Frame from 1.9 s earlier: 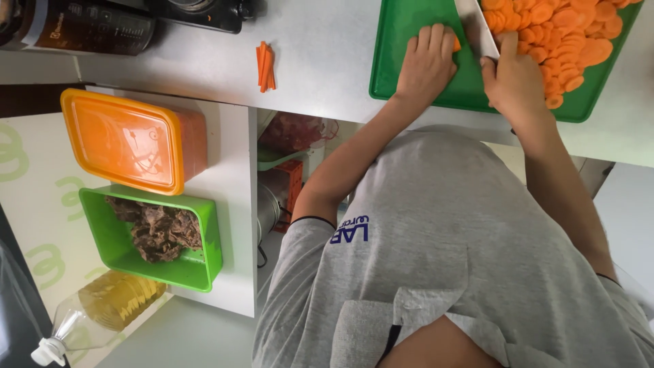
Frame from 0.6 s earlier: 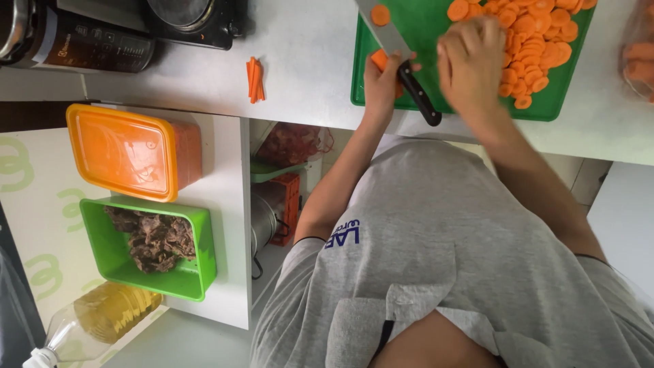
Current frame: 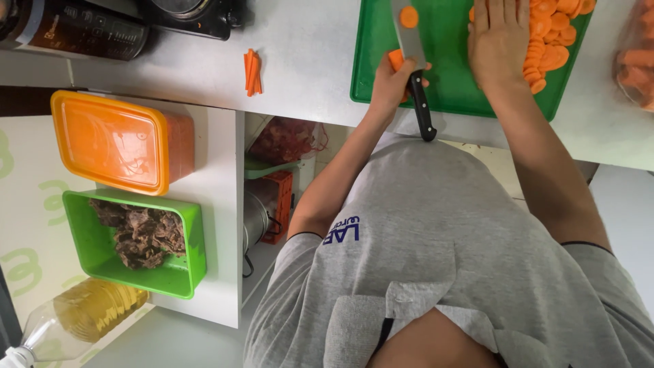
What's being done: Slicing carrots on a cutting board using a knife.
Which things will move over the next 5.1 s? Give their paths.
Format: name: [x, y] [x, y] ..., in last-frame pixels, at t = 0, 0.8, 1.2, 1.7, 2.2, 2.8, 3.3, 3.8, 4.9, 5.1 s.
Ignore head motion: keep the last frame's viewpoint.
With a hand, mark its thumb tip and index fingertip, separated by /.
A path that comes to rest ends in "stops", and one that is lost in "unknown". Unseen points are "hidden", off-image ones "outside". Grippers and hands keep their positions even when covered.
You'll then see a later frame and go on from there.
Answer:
kitchen knife with black handle: [411, 46] [421, 46] [404, 48] [423, 42] [474, 57] [458, 64] [449, 51] [454, 58] [455, 55] [464, 57]
piece of carrot: [398, 62] [401, 56] [387, 60] [407, 53] [434, 42] [434, 39] [436, 40] [435, 38] [431, 39] [423, 43]
pile of carrot slices: [542, 36] [501, 49] [527, 51] [514, 54] stops
left hand: [412, 57]/[412, 54] [419, 52]/[420, 50] [403, 52]/[407, 50] [425, 48]/[421, 46] [438, 52]/[435, 27] [436, 49]/[430, 29] [435, 50]/[431, 34] [433, 49]/[427, 34] [433, 52]/[426, 36] [428, 51]/[420, 33]
right hand: [479, 32]/outside [547, 29]/[543, 7] [445, 72]/[451, 41] [442, 75]/[450, 47] [477, 90]/[482, 78] [460, 98]/[479, 97] [448, 79]/[467, 81] [456, 94]/[477, 89] [458, 77]/[478, 83] [465, 79]/[486, 84]

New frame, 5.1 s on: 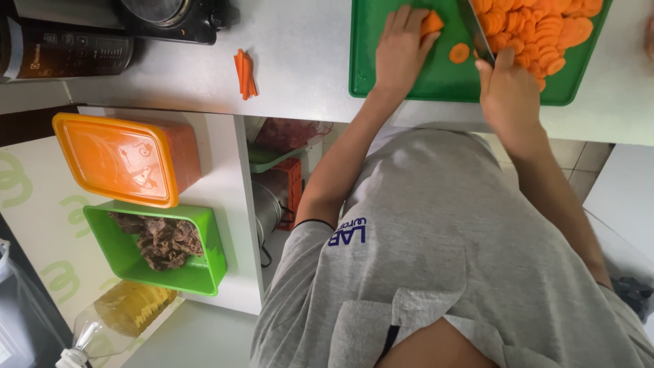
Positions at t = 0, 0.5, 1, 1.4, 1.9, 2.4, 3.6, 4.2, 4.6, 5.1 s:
kitchen knife with black handle: [477, 36] [477, 42] [480, 27] [469, 43] [471, 35] [463, 39] [464, 26] [478, 35] [473, 43] [467, 42]
piece of carrot: [429, 25] [404, 40] [449, 24] [449, 18] [451, 25] [451, 31] [442, 33] [411, 47] [451, 12] [447, 13]
left hand: [436, 33]/[426, 13] [411, 50]/[400, 30] [452, 37]/[447, 13] [452, 29]/[445, 12] [449, 39]/[441, 26] [447, 40]/[443, 33] [446, 41]/[437, 22] [421, 53]/[406, 37] [447, 24]/outside [445, 17]/[442, 5]
right hand: [479, 61]/[502, 65] [480, 76]/[505, 72] [477, 59]/[509, 47] [467, 82]/[494, 76] [468, 64]/[491, 62] [461, 64]/[484, 63] [463, 57]/[488, 53] [475, 72]/[502, 66] [467, 83]/[497, 74] [468, 86]/[494, 86]

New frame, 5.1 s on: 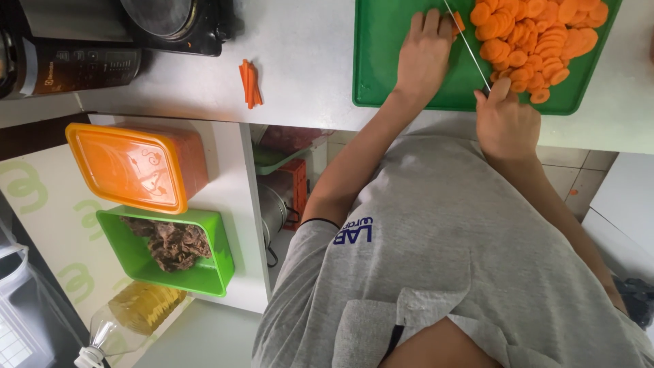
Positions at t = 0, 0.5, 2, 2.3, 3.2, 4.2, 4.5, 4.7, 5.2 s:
kitchen knife with black handle: [472, 55] [465, 28] [467, 44] [459, 46] [462, 33] [459, 49] [455, 37] [465, 34] [468, 49]
piece of carrot: [452, 28] [455, 25] [452, 31] [449, 32] [449, 34] [444, 35] [444, 36] [442, 38] [407, 60]
left hand: [450, 32]/[447, 20] [442, 40]/[449, 14] [453, 40]/[445, 30] [445, 41]/[443, 39] [435, 51]/[442, 35] [433, 47]/[437, 36] [434, 45]/[435, 37] [441, 41]/[433, 35] [409, 68]/[403, 53]
right hand: [473, 99]/[499, 99] [463, 63]/[490, 54] [464, 79]/[492, 75] [460, 78]/[484, 78] [458, 60]/[485, 57] [460, 83]/[486, 83] [456, 66]/[481, 58] [462, 63]/[491, 53] [467, 80]/[493, 71]

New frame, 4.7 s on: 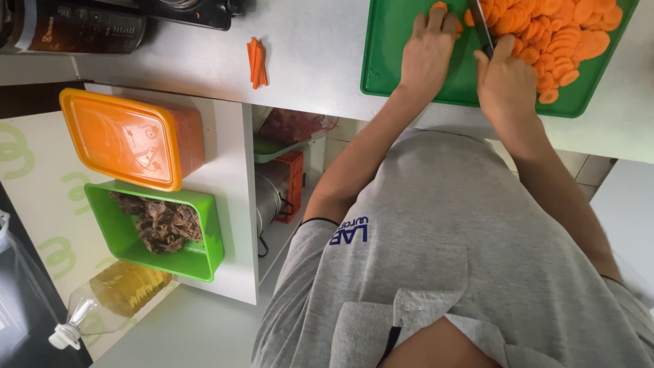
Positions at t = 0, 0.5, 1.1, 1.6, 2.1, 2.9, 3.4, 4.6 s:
kitchen knife with black handle: [480, 26] [482, 41] [483, 46] [479, 28] [478, 31] [481, 28] [474, 28] [463, 43]
piece of carrot: [457, 28] [420, 47] [465, 15] [464, 16] [463, 20] [463, 18] [462, 22] [452, 33]
left hand: [455, 32]/[448, 24] [421, 57]/[416, 40] [461, 20]/[461, 7] [458, 23]/[455, 19] [457, 24]/[457, 22] [454, 28]/[456, 18] [450, 34]/[456, 17] [449, 39]/[446, 36]
right hand: [474, 56]/[505, 48] [478, 73]/[506, 66] [479, 85]/[508, 78] [475, 59]/[500, 60] [476, 59]/[499, 59] [473, 60]/[505, 50] [472, 56]/[497, 54] [466, 69]/[492, 67]

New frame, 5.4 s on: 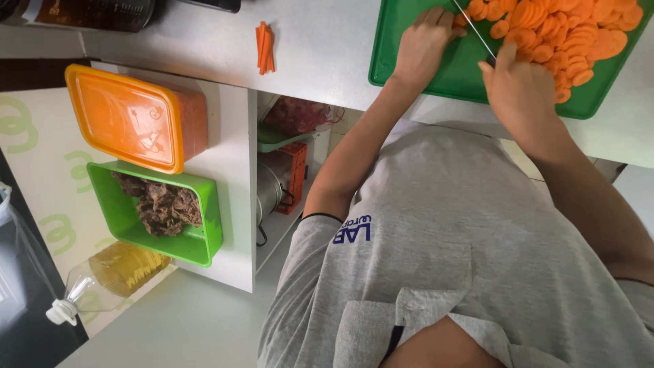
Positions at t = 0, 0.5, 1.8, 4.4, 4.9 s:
kitchen knife with black handle: [477, 34] [476, 30] [469, 35] [497, 47] [485, 59]
piece of carrot: [459, 21] [457, 24] [453, 24] outside hidden
left hand: [463, 29]/[448, 26] [462, 30]/[447, 29] [458, 29]/[442, 28] [424, 18]/outside [446, 15]/[450, 12]
right hand: [480, 67]/[511, 59] [481, 63]/[510, 53] [479, 64]/[511, 63] [502, 99]/[522, 99] [499, 107]/[522, 110]

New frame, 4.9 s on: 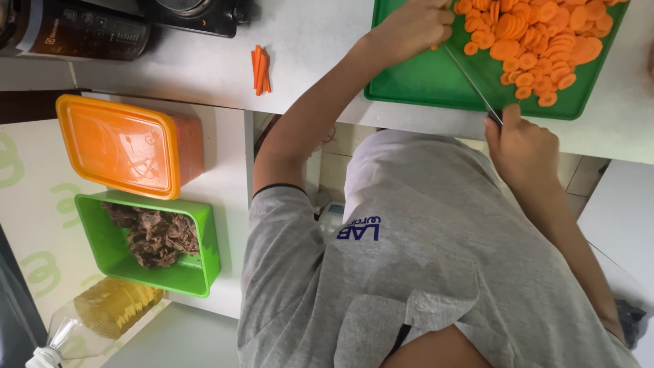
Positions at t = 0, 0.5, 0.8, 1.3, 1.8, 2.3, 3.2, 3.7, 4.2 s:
kitchen knife with black handle: [469, 79] [456, 75] [453, 70] [448, 63] [441, 60] [440, 59] [480, 68] [419, 57] [463, 27]
piece of carrot: hidden hidden hidden hidden hidden [426, 51] [437, 37] hidden hidden
left hand: [431, 41]/[434, 39] [426, 45]/[431, 42] [426, 47]/[429, 42] [424, 47]/[424, 45] [428, 43]/[425, 43] [425, 39]/[454, 9] [437, 44]/[431, 38] [417, 35]/[413, 30] [551, 81]/[550, 69]
right hand: [485, 122]/[506, 124] [470, 106]/[491, 108] [466, 101]/[488, 102] [457, 92]/[483, 94] [446, 85]/[472, 88] [444, 85]/[468, 82] [493, 116]/[516, 116] [435, 89]/[447, 74] [542, 89]/[567, 64]

